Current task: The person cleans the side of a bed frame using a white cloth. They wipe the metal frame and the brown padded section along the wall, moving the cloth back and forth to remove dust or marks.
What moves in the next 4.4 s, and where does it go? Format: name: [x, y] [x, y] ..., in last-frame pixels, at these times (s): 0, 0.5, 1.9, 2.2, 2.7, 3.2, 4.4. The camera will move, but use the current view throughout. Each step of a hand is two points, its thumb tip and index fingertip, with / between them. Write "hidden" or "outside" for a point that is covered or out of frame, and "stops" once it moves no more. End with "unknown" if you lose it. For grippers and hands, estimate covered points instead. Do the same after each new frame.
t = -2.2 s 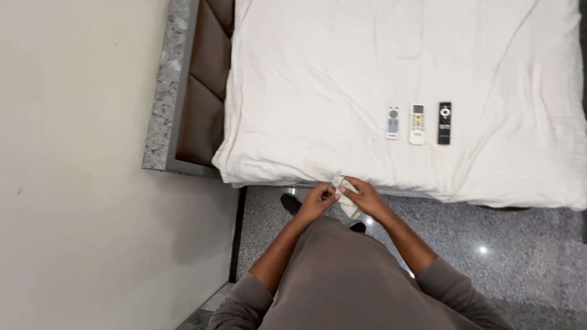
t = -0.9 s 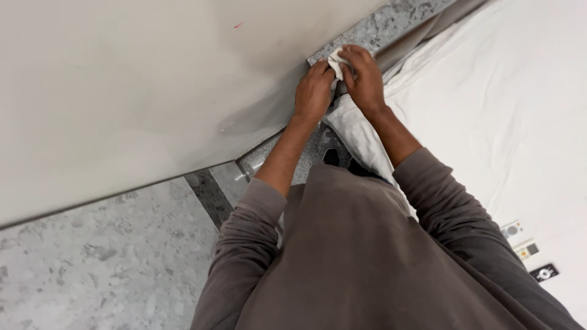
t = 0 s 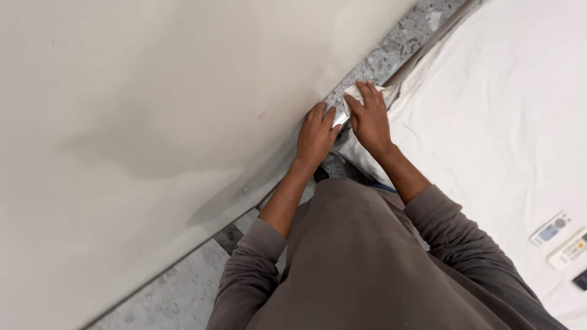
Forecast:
white cloth: [360, 96] [343, 107] [353, 95] [350, 100] [360, 92] [365, 89] [373, 75]
left hand: [338, 126]/[333, 109] [338, 128]/[333, 112] [337, 127]/[331, 116] [337, 127]/[331, 118] [342, 124]/[339, 112] [338, 113]/[339, 96] [361, 94]/[360, 83]
right hand: [352, 108]/[346, 95] [349, 116]/[346, 99] [354, 105]/[351, 93] [349, 112]/[347, 99] [357, 107]/[353, 93] [360, 104]/[355, 87] [372, 92]/[362, 81]

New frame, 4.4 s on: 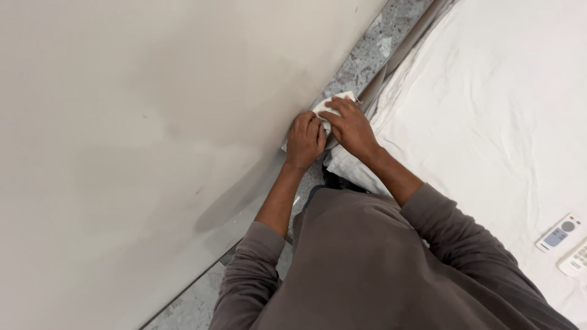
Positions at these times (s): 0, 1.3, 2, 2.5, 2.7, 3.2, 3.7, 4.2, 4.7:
white cloth: [331, 106] [340, 91] [347, 83] [353, 75] [354, 76] [360, 74] [367, 74] [369, 67] [371, 65]
left hand: [322, 127]/[318, 117] [325, 127]/[328, 113] [339, 116]/[337, 102] [339, 109]/[337, 88] [340, 108]/[338, 88] [342, 104]/[342, 85] [349, 105]/[350, 87] stops
right hand: [333, 122]/[321, 113] [332, 110]/[327, 96] [343, 99]/[339, 86] [348, 92]/[343, 77] [347, 95]/[343, 78] [352, 93]/[348, 75] [365, 88]/[356, 71] [363, 82]/[359, 65] [363, 80]/[359, 62]

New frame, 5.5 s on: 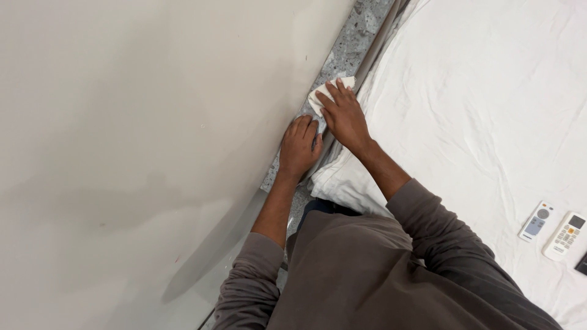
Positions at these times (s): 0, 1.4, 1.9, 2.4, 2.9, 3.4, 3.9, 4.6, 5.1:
white cloth: [329, 93] [341, 79] [351, 68] [352, 59] [354, 55] [357, 48] [359, 41] [360, 36] [368, 31]
left hand: [319, 135]/[315, 121] [332, 112]/[327, 88] [347, 109]/[332, 88] [338, 102]/[332, 87] [337, 103]/[333, 83] [342, 97]/[340, 79] [343, 94]/[341, 72] [346, 89]/[343, 72] [355, 72]/[352, 55]
right hand: [322, 110]/[318, 93] [341, 89]/[335, 75] [338, 88]/[338, 71] [340, 77]/[337, 62] [340, 73]/[339, 57] [341, 69]/[341, 51] [344, 61]/[343, 45] [346, 57]/[345, 38] [354, 51]/[352, 35]

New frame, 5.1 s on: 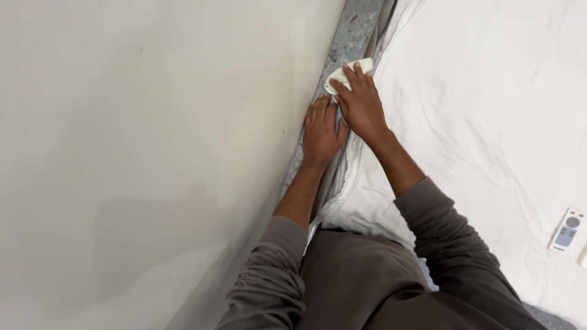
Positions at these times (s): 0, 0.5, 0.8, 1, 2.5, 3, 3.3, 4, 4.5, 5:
white cloth: [348, 75] [349, 69] [350, 61] [356, 58] [356, 38] [359, 33] [363, 25] [362, 25] [364, 17] [367, 8]
left hand: [341, 117]/[335, 101] [340, 121]/[335, 102] [339, 120]/[335, 104] [340, 122]/[336, 105] [340, 118]/[336, 101] [348, 104]/[341, 87] [356, 79]/[348, 54] [355, 75]/[349, 49] [355, 79]/[350, 57] [353, 78]/[347, 56]
right hand: [337, 97]/[332, 81] [337, 90]/[333, 74] [338, 82]/[334, 64] [344, 82]/[340, 63] [342, 61]/[340, 40] [347, 55]/[345, 35] [351, 47]/[348, 28] [352, 43]/[347, 27] [357, 41]/[347, 27] [357, 28]/[351, 12]

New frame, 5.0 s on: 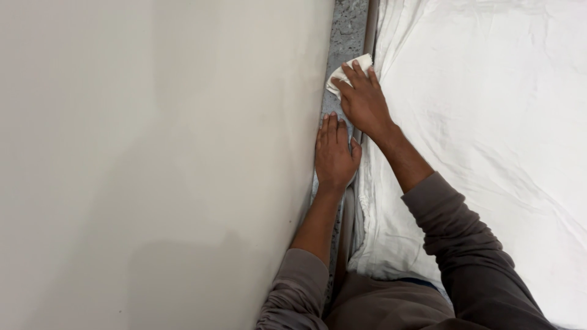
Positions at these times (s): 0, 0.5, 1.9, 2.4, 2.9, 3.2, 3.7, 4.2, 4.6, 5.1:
white cloth: [349, 73] [350, 64] [348, 49] [356, 40] [355, 28] [352, 23] [354, 17] [355, 8] stops
left hand: [350, 140]/[340, 120] [350, 140]/[340, 120] [356, 103]/[343, 82] [354, 105]/[343, 85] [354, 105]/[342, 85] [354, 103]/[347, 78] [356, 100]/[347, 79] [355, 100]/[345, 81] [357, 90]/[350, 71] [357, 82]/[353, 55]
right hand: [343, 93]/[334, 80] [343, 85]/[335, 73] [340, 70]/[333, 57] [348, 61]/[343, 50] [345, 48]/[342, 37] [340, 47]/[337, 33] [344, 39]/[340, 27] [344, 28]/[341, 16] stops

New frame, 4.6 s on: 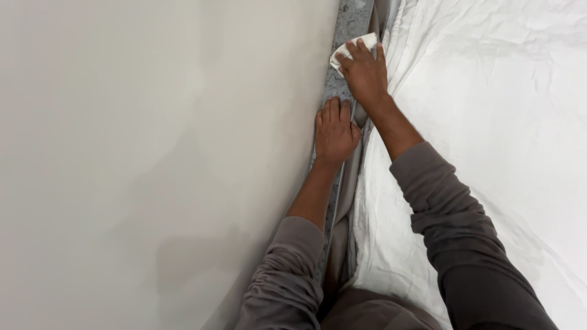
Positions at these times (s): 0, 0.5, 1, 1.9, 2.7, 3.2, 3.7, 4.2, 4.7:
white cloth: [352, 50] [351, 49] [357, 43] [371, 62] [368, 62] [364, 65] [370, 80] [365, 73] [363, 78]
left hand: [350, 127]/[345, 108] [350, 120]/[347, 95] [351, 121]/[347, 94] stops
right hand: [342, 68]/[338, 56] [341, 68]/[338, 57] [350, 58]/[347, 48] [372, 67]/[376, 61] [368, 69]/[372, 54] [364, 72]/[369, 56] [373, 80]/[370, 79] [365, 78]/[371, 64] [361, 85]/[367, 69]

